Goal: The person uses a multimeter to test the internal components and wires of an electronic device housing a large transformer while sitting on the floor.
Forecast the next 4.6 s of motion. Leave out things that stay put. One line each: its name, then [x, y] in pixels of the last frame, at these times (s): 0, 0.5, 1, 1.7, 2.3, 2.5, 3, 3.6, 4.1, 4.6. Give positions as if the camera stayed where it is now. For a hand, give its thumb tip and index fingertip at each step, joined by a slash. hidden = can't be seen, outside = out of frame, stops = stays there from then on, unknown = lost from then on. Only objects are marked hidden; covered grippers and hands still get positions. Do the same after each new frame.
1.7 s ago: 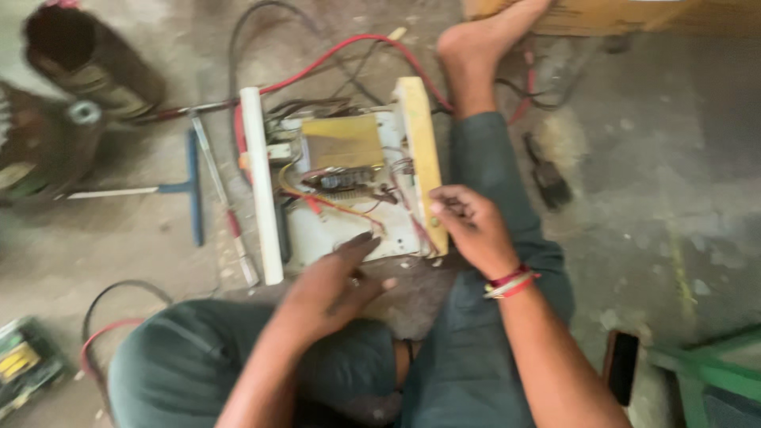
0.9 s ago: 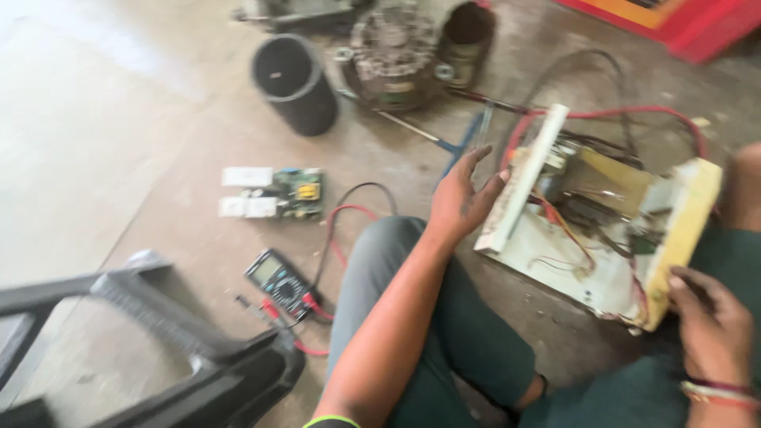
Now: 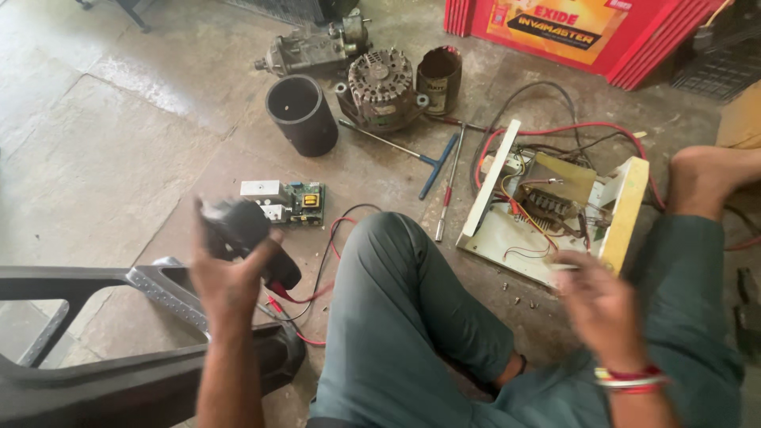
black digital multimeter: [247, 241] [298, 252] [352, 262] [471, 300] [508, 297] [515, 300] [547, 309] [464, 318] [487, 321] [487, 321]
red test probe with lead: [276, 307] [279, 328] hidden hidden [667, 266] [645, 223] [487, 223] [320, 218] [433, 263] [509, 286]
black test probe with lead: [266, 316] [271, 316] hidden hidden [667, 279] [607, 268] [490, 247] [319, 222] [435, 276] [514, 303]
left hand: [280, 235]/[198, 199] [327, 283]/[279, 165] [369, 252]/[331, 207] [487, 320]/[458, 261] [473, 326]/[477, 310] [473, 329]/[476, 312] [485, 306]/[483, 289] [391, 227]/[413, 233] [485, 275]/[491, 293] [553, 256]/[554, 235]
right hand: [554, 271]/[551, 252] [487, 214]/[486, 183] outside outside [749, 274]/[742, 261] [699, 259]/[693, 247] [553, 306]/[553, 292] [452, 317]/[459, 277] [525, 270]/[504, 255] [593, 266]/[581, 254]

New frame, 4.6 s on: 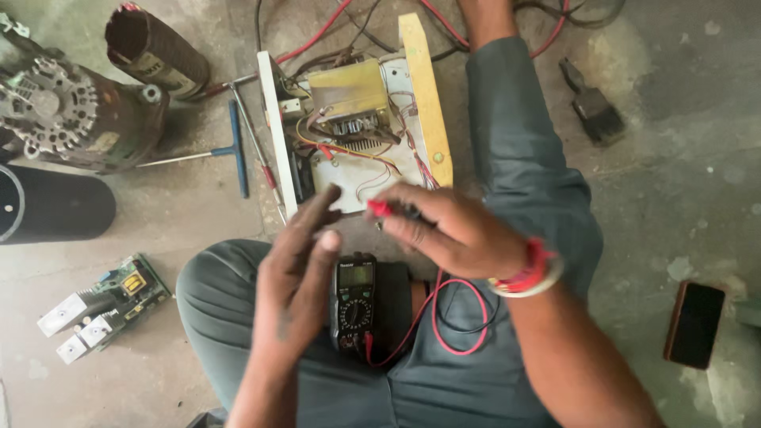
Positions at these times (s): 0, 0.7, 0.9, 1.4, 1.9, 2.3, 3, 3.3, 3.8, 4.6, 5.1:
red test probe with lead: [380, 208] [363, 217] [359, 219] [348, 209] [333, 210] [347, 213] [332, 212] [370, 231] [320, 218] [319, 179] [313, 128]
black test probe with lead: [402, 212] [413, 189] [400, 204] [392, 206] [405, 205] [402, 202] [413, 220] [398, 226] [382, 225] [386, 166] [435, 117]
left hand: [336, 235]/[331, 194] [366, 206]/[347, 177] [380, 220]/[370, 208] [373, 214]/[362, 204] [352, 209]/[346, 201] [366, 212]/[358, 209] [356, 209]/[351, 206] [369, 240]/[369, 225] [333, 213]/[336, 222] [325, 172]/[327, 154] [329, 116]/[323, 95]
right hand: [383, 220]/[368, 204] [394, 196]/[391, 150] [393, 213]/[377, 178] [392, 214]/[373, 193] [401, 215]/[375, 187] [394, 217]/[369, 180] [389, 234]/[367, 182] [393, 234]/[379, 173] [376, 235]/[369, 216] [366, 172]/[362, 138] [425, 116]/[414, 101]

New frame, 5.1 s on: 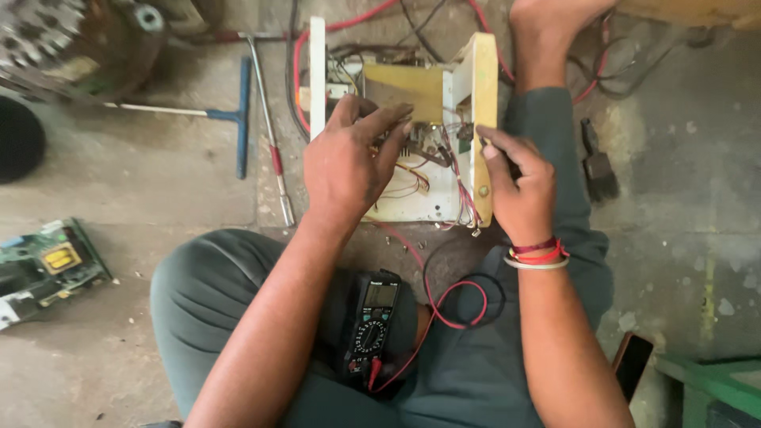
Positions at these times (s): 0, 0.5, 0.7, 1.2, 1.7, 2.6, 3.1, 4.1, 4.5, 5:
black test probe with lead: [501, 157] [450, 165] [451, 165] [477, 151] [463, 150] [458, 130] [465, 134] [464, 132] stops
left hand: [405, 127]/[404, 102] [405, 120]/[403, 102] [405, 120]/[403, 104] [390, 131]/[407, 100] stops
right hand: [489, 152]/[483, 133] [439, 159]/[430, 133] [443, 162]/[430, 137] [467, 156]/[458, 126] [458, 164]/[462, 136] [465, 133]/[455, 112] stops

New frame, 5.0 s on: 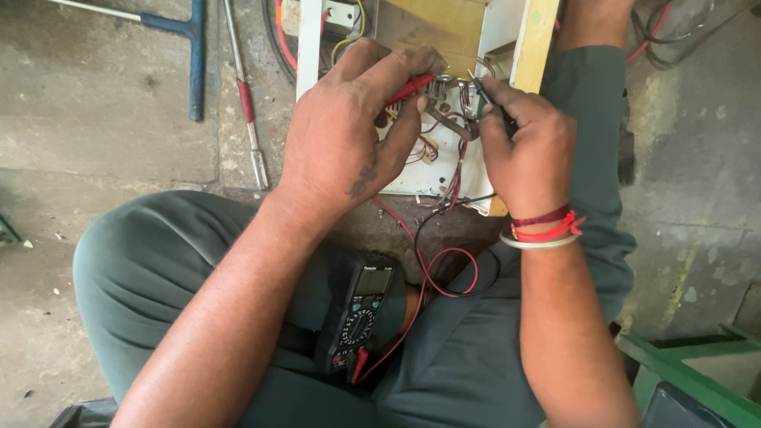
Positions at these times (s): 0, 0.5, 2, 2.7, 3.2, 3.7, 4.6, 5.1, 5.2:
red test probe with lead: [407, 89] [406, 90] [409, 111] [472, 129] [459, 117] [448, 108] [462, 117] [469, 117] [469, 123]
black test probe with lead: [493, 102] [500, 114] [478, 113] [489, 113] [477, 107] [476, 103] [475, 103] [467, 93] [471, 94]
left hand: [419, 104]/[434, 61] [416, 105]/[430, 60] [428, 108]/[435, 86] [481, 127]/[486, 118] [458, 124]/[451, 115] [453, 126]/[450, 110] [464, 127]/[435, 118] [459, 131]/[446, 121] [457, 137]/[448, 129]
right hand: [492, 113]/[488, 84] [492, 119]/[487, 90] [487, 124]/[483, 97] [493, 126]/[494, 98] [475, 109]/[478, 88] [480, 112]/[480, 88] [475, 106]/[476, 88] [473, 102]/[469, 100] [473, 104]/[473, 104]

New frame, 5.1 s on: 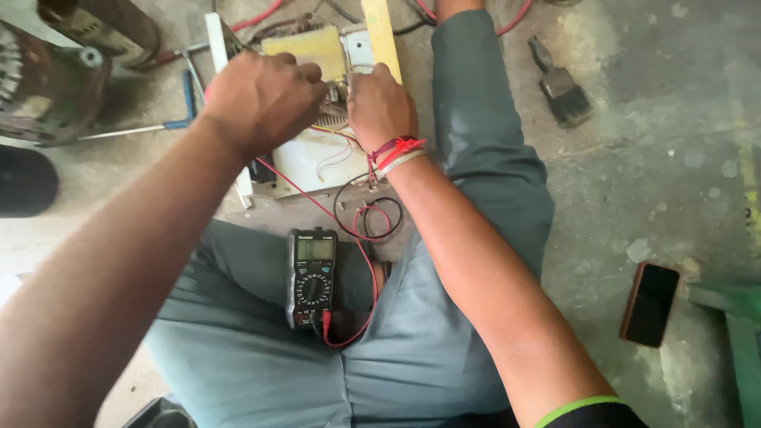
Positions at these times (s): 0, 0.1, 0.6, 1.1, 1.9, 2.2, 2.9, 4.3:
red test probe with lead: [319, 93] [316, 96] [196, 205] [254, 125] [286, 99] [288, 100] [292, 97] [280, 104]
black test probe with lead: [350, 87] [351, 86] [381, 108] [385, 165] [335, 170] [344, 165] [315, 186] [308, 183]
left hand: [312, 103]/[308, 102] [307, 106]/[307, 105] [216, 189]/[222, 161] [264, 117]/[268, 86] [290, 93]/[296, 81] [295, 94]/[303, 87] [295, 98]/[300, 83] [283, 106]/[295, 90]
right hand: [355, 91]/[356, 92] [355, 92]/[358, 93] [392, 102]/[368, 60] [365, 165]/[359, 157] [320, 177]/[321, 169] [331, 171]/[331, 166] [299, 192]/[298, 183] [292, 193]/[289, 184]

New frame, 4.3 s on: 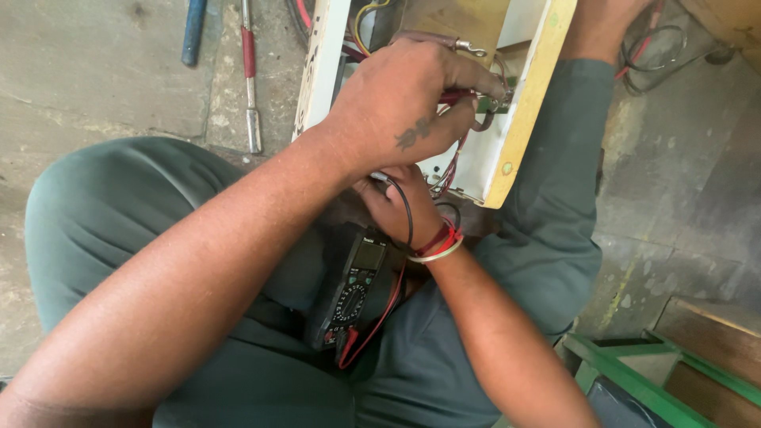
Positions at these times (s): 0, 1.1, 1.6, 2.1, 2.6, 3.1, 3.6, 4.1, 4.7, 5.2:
red test probe with lead: [458, 96] [387, 52] [388, 102] hidden hidden hidden outside outside outside outside
black test probe with lead: [379, 177] [432, 158] [438, 156] [386, 174] [387, 170] [375, 182] [457, 141] [429, 146] [399, 158] [422, 169]
left hand: [466, 105]/[494, 95] [413, 59]/[433, 40] [387, 96]/[394, 97] [381, 98]/[377, 103] [383, 98]/[379, 104] [378, 101]/[373, 107] outside outside outside outside
right hand: [352, 179]/[349, 165] [414, 154]/[413, 134] [422, 158]/[415, 139] [359, 176]/[361, 147] [354, 176]/[357, 150] [352, 178]/[352, 156] [433, 134]/[434, 125] [414, 143]/[418, 128] [388, 155]/[399, 132] [409, 172]/[416, 147]

